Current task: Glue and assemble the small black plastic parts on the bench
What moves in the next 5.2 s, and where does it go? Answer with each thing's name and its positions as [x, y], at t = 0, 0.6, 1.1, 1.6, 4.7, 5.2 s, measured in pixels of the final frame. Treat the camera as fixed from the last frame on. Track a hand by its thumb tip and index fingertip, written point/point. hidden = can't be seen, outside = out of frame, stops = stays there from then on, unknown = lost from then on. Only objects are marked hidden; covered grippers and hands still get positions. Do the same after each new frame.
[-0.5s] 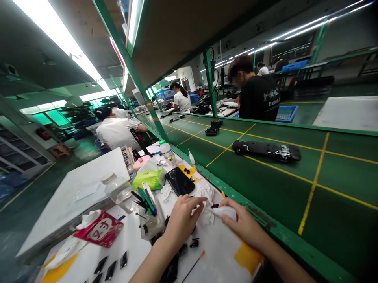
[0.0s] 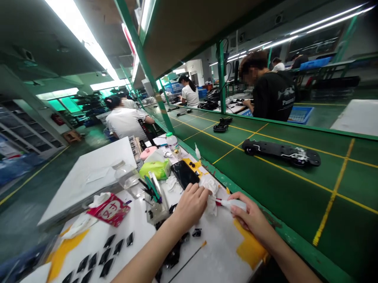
white plastic glue bottle: [235, 206] [237, 210] [220, 207] [147, 225] [161, 231] [155, 235]
crumpled white cloth: [210, 193] [209, 197] [197, 203] stops
left hand: [205, 196]/[207, 194] [210, 203]/[213, 200] [173, 195]/[187, 193] [128, 246]/[140, 227] unknown
right hand: [231, 204]/[231, 202] [231, 208]/[229, 205] [207, 210]/[208, 202] [128, 253]/[141, 242] [149, 236]/[159, 220] [139, 240]/[154, 220]

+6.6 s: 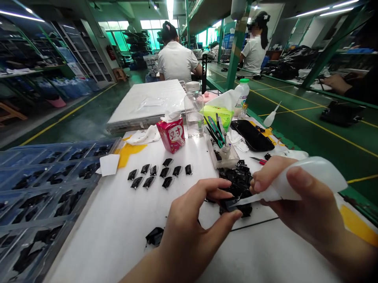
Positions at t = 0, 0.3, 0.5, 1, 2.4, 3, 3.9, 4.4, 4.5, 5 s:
white plastic glue bottle: [304, 178] [302, 177] [303, 177] [305, 176] [307, 174] [265, 132] [244, 148] stops
small black plastic part: [229, 205] [229, 205] [230, 204] [229, 205] [228, 205] [198, 178] [192, 169] [205, 179] [201, 179] [196, 172]
long thin rod with orange tip: [260, 222] [260, 222] [260, 222] [260, 222] [260, 222] [260, 222] [260, 222] [256, 226] [280, 214] [340, 203]
left hand: [234, 211]/[229, 188] [234, 211]/[229, 187] [233, 209]/[228, 186] [234, 210]/[230, 187] [234, 211]/[230, 186] [198, 180]/[191, 163] [201, 174]/[191, 155] [212, 183]/[205, 165] [210, 182]/[202, 164] [204, 176]/[194, 160]
right hand: [284, 169]/[257, 195] [282, 171]/[256, 195] [279, 170]/[255, 196] [284, 168]/[258, 192] [282, 167]/[265, 193] [253, 137]/[247, 129] [238, 199]/[233, 192] [282, 219]/[277, 224] [306, 213]/[300, 218] [365, 201]/[350, 199]

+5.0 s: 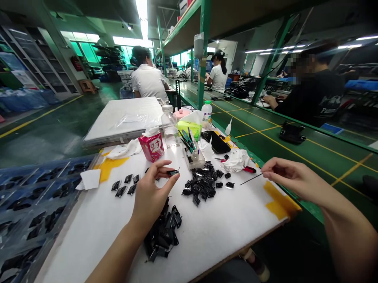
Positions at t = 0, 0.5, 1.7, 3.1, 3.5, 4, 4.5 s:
long thin rod with orange tip: [254, 178] [247, 181] [236, 181] stops
right hand: [263, 174]/[261, 175] [260, 179]/[260, 183] [203, 208]/[190, 214] [215, 218]/[211, 223] [212, 208]/[205, 211] [202, 196]/[203, 194] [193, 153]/[197, 149]

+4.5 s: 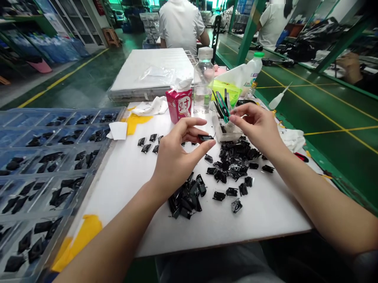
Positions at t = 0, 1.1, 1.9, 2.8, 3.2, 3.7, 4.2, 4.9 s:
small black plastic part: [206, 138] [199, 132] [200, 136] [197, 133] [194, 128] [201, 137] stops
short thin applicator stick: [228, 118] [233, 154] [265, 114] [233, 118] stops
left hand: [213, 143]/[206, 124] [207, 138]/[200, 120] [207, 139]/[201, 122] [205, 137]/[198, 120] [202, 134]/[194, 123] [208, 142]/[206, 133] [208, 144]/[210, 133] [206, 141]/[208, 131]
right hand: [230, 117]/[236, 113] [228, 139]/[240, 146] [277, 103]/[285, 113] [230, 179]/[217, 177] [227, 184]/[218, 185] [227, 180]/[215, 181] [222, 170]/[215, 174] [209, 175]/[202, 170]

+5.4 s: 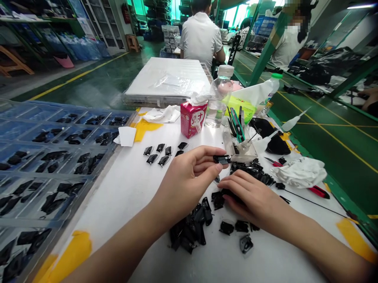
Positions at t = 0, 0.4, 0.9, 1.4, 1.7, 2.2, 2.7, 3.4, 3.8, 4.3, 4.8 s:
small black plastic part: [221, 160] [219, 158] [225, 163] [234, 179] [236, 183] [245, 192] [247, 195] [252, 189] [246, 187] [242, 183] [247, 188]
left hand: [225, 166]/[228, 156] [223, 164]/[225, 154] [230, 169]/[230, 159] [232, 186]/[239, 177] [232, 188]/[240, 182] [237, 198]/[247, 192] [239, 200]/[251, 192] [245, 200]/[254, 199] [243, 191]/[246, 194] [242, 189]/[246, 190] [242, 192]/[246, 196]
right hand: [227, 195]/[217, 190] [232, 204]/[218, 197] [230, 194]/[221, 192] [271, 195]/[252, 192] [272, 195]/[252, 193] [265, 191]/[251, 194] [264, 192]/[251, 195] [269, 194]/[257, 195] [248, 192]/[240, 188] [246, 189]/[241, 193] [247, 194]/[240, 193]

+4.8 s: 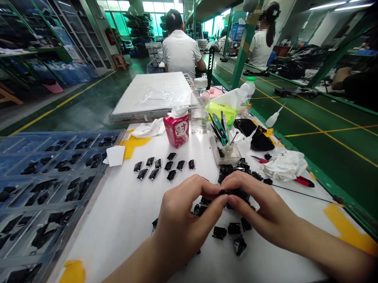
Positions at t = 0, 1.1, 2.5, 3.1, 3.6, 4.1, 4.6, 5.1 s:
small black plastic part: [227, 193] [228, 194] [231, 197] [230, 197] [212, 181] [216, 186] [233, 195] [232, 198]
long thin rod with orange tip: [307, 194] [307, 194] [307, 194] [307, 194] [310, 195] [314, 195] hidden hidden
left hand: [222, 197]/[224, 201] [223, 198]/[224, 206] [225, 197]/[234, 196] [226, 205]/[228, 206] [212, 175]/[210, 177] [213, 177]/[217, 183] [236, 204]/[231, 195] [236, 207]/[238, 200]
right hand: [229, 198]/[222, 198] [231, 200]/[221, 197] [243, 199]/[234, 197] [236, 198]/[232, 198] [276, 184]/[283, 187] [296, 174]/[300, 176] [251, 206]/[243, 203] [245, 205]/[239, 205]

